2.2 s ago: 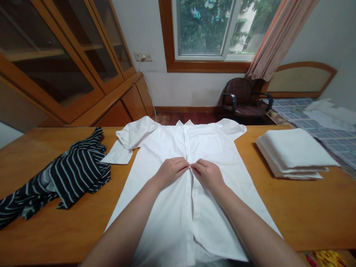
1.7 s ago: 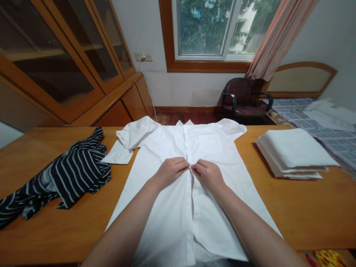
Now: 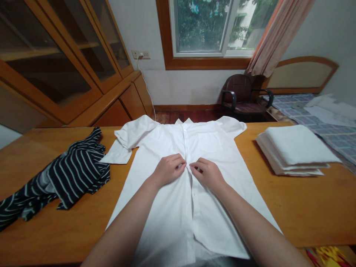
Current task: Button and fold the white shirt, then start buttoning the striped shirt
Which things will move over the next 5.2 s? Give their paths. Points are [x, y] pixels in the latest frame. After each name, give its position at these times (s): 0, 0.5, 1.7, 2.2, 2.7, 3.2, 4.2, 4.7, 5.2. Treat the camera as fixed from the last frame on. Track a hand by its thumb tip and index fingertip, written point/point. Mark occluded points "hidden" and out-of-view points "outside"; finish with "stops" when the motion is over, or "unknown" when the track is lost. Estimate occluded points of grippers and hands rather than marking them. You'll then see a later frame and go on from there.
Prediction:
white button-up shirt: [188, 176] [188, 176] [187, 175] [188, 174] [186, 168] stops
left hand: [184, 165]/[185, 166] [184, 165]/[184, 169] [183, 164]/[186, 154] [177, 163]/[180, 154] [169, 164]/[170, 153] [168, 160]/[170, 151] [165, 161]/[169, 154] [176, 177]/[180, 176] [195, 213]/[196, 210]
right hand: [192, 168]/[189, 167] [191, 170]/[189, 169] [192, 177]/[188, 163] [204, 173]/[200, 159] [202, 164]/[199, 152] [200, 178]/[198, 176] [191, 212]/[191, 216] [196, 179]/[195, 182] [198, 177]/[197, 180]

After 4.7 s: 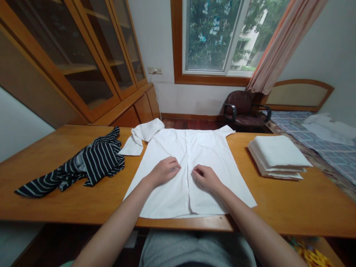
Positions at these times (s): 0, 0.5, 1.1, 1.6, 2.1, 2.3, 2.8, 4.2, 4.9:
left hand: [178, 169]/[181, 169] [190, 198]/[192, 196] [182, 171]/[184, 173] [185, 178]/[187, 177] [186, 179]/[186, 182] [187, 180]/[186, 183] [189, 181]/[190, 183] [188, 180]/[188, 180] [188, 180]/[186, 181]
right hand: [194, 173]/[193, 175] [196, 171]/[195, 174] [188, 184]/[189, 176] [191, 183]/[193, 185] [196, 174]/[200, 181] [197, 173]/[201, 181] [195, 180]/[194, 177] [195, 183]/[193, 180] [195, 179]/[192, 180]

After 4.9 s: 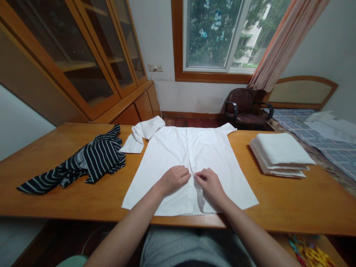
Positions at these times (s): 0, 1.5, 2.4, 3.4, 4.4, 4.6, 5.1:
left hand: [189, 177]/[187, 179] [190, 178]/[190, 178] [190, 178]/[187, 179] [189, 170]/[186, 172] stops
right hand: [196, 176]/[194, 178] [196, 178]/[192, 179] [195, 177]/[192, 178] [197, 170]/[193, 172] [196, 170]/[192, 170] [196, 170]/[192, 171] [196, 170]/[192, 175]

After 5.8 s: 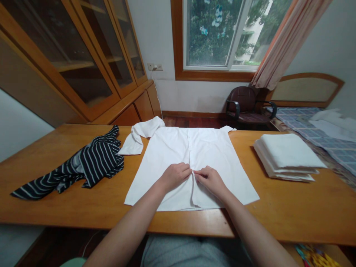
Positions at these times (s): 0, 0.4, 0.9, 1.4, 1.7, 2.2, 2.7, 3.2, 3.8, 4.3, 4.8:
right hand: [197, 176]/[191, 175] [197, 173]/[192, 173] [196, 173]/[194, 174] [195, 173]/[193, 171] [195, 174]/[194, 173] [195, 174]/[195, 174] [195, 174]/[197, 177] stops

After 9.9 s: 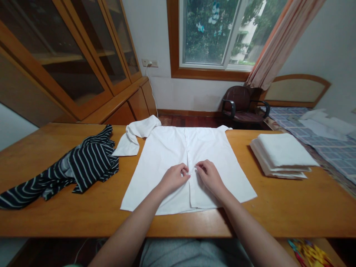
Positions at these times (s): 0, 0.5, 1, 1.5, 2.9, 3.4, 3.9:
white button-up shirt: [187, 159] [187, 160] [187, 168] [186, 171] [184, 176] stops
left hand: [189, 176]/[188, 174] [182, 170]/[183, 160] [180, 184]/[182, 169] [181, 184]/[182, 173] [166, 178]/[166, 165] [165, 179]/[165, 172] [174, 155]/[176, 147]
right hand: [198, 168]/[196, 167] [202, 174]/[201, 163] [202, 188]/[201, 174] [204, 151]/[205, 143] [205, 175]/[207, 163] [208, 186]/[209, 173] [189, 152]/[188, 144]

